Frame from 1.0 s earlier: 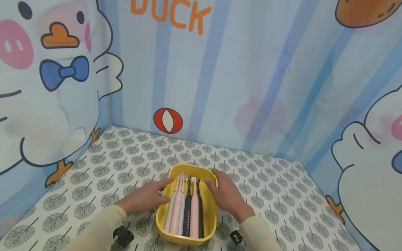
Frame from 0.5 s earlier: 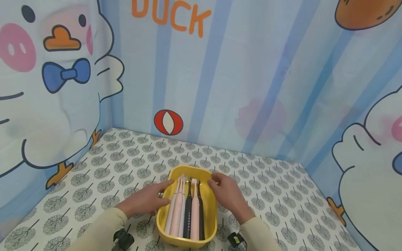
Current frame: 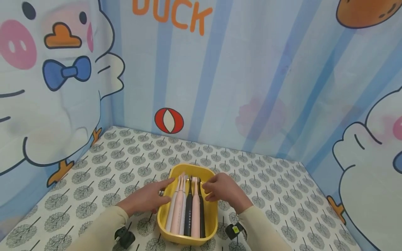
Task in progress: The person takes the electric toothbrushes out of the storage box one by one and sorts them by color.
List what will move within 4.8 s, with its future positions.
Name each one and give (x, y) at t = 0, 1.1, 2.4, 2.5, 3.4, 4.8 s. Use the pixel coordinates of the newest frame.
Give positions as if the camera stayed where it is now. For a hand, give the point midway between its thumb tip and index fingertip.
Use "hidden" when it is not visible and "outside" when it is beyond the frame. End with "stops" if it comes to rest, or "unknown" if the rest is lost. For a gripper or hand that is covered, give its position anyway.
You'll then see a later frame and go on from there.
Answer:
pink electric toothbrush: (195, 210) (194, 209) (194, 196) (194, 195) (235, 169) (230, 173)
right hand: (202, 183) (192, 193) (196, 178) (197, 176) (237, 157) (227, 164)

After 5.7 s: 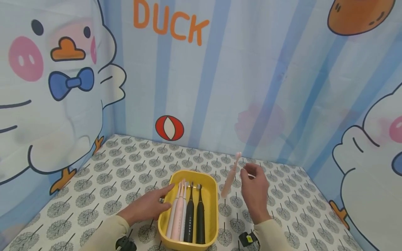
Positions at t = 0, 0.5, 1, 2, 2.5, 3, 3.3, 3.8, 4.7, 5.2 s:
pink electric toothbrush: (179, 212) (179, 212) (179, 212) (175, 212) (175, 211) (175, 210) (176, 210) (182, 207) (204, 194) (230, 184)
right hand: (240, 163) (213, 169) (193, 185) (183, 192) (180, 194) (175, 195) (176, 194) (182, 189) (205, 177) (229, 171)

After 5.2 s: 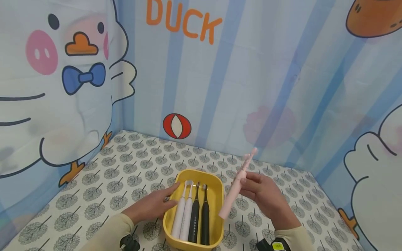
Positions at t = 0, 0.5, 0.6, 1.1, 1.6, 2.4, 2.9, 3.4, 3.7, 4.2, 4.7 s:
pink electric toothbrush: (237, 185) (247, 189) (245, 190) (243, 195) (243, 194) (244, 194) (243, 193) (244, 194) (244, 194) (247, 192) (247, 192)
right hand: (236, 173) (244, 177) (243, 179) (238, 187) (238, 187) (238, 188) (235, 191) (237, 191) (238, 191) (248, 188) (254, 185)

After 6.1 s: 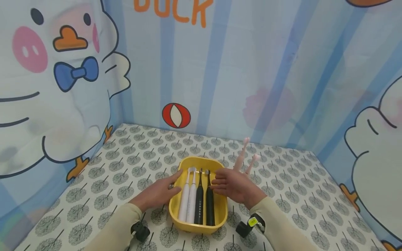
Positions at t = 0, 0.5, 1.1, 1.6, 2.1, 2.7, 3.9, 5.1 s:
black electric toothbrush: (210, 198) (210, 198) (207, 199) (205, 200) (203, 200) (200, 199) (206, 192) (217, 181)
right hand: (214, 169) (210, 170) (205, 178) unknown

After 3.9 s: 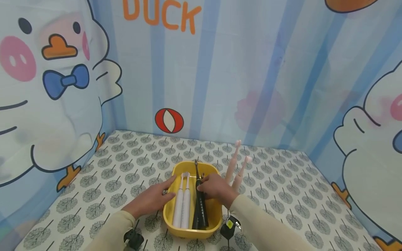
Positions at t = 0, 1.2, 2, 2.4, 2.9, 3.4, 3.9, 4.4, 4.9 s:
black electric toothbrush: (200, 195) (211, 184) (240, 178) (267, 168) (267, 164) (266, 165) stops
right hand: (198, 183) (215, 163) (238, 168) (263, 159) (266, 157) (264, 159) (263, 162) (267, 162) (276, 157)

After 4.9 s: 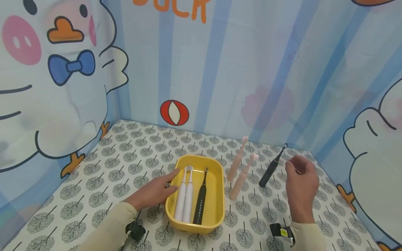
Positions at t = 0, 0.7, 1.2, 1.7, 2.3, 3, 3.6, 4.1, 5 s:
black electric toothbrush: (202, 197) (202, 197) (202, 197) (202, 197) (196, 197) (196, 196) (195, 194) (195, 186) (234, 175)
right hand: (283, 156) (235, 158) (212, 172) (200, 186) (194, 184) (196, 186) (194, 184) (196, 173) (232, 167)

